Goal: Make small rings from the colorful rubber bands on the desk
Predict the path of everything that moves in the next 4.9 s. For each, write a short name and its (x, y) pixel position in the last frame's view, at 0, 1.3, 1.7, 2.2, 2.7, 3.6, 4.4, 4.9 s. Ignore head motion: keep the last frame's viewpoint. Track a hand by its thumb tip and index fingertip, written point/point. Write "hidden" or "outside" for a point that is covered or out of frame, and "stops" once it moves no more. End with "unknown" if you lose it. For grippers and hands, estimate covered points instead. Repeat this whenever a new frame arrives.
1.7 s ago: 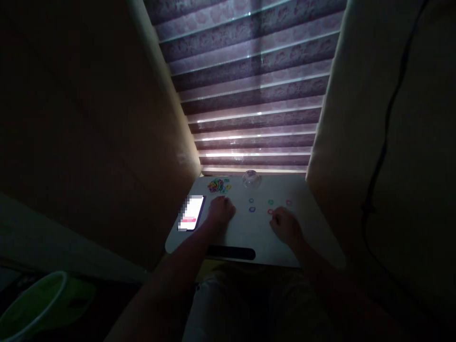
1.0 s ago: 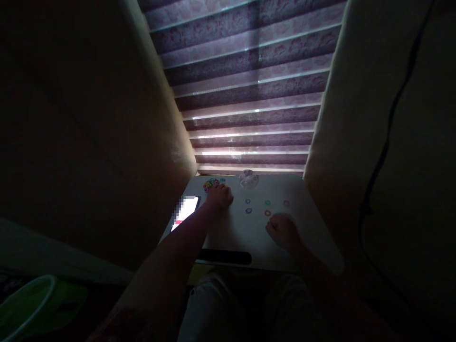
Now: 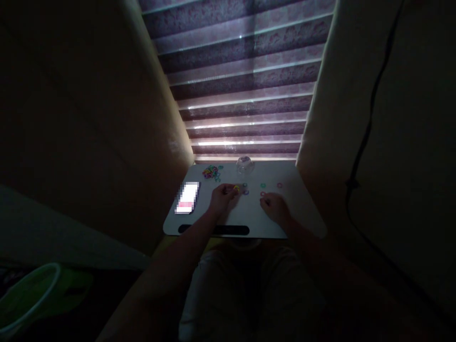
yellow rubber band: (236, 188) (254, 208) (254, 208) (256, 209) (256, 211) stops
left hand: (238, 190)/(235, 189) (255, 211)/(255, 211) (253, 209)/(252, 213) (253, 213)/(257, 208) (255, 214)/(256, 211) (252, 213)/(250, 213) (253, 214)/(251, 212) (255, 214)/(254, 213)
right hand: (262, 201)/(266, 208) (255, 208)/(257, 211) (256, 211)/(255, 211) (257, 212)/(259, 213) (257, 211)/(259, 212) (255, 213)/(255, 214) (256, 214)/(258, 216) (258, 214)/(259, 214)

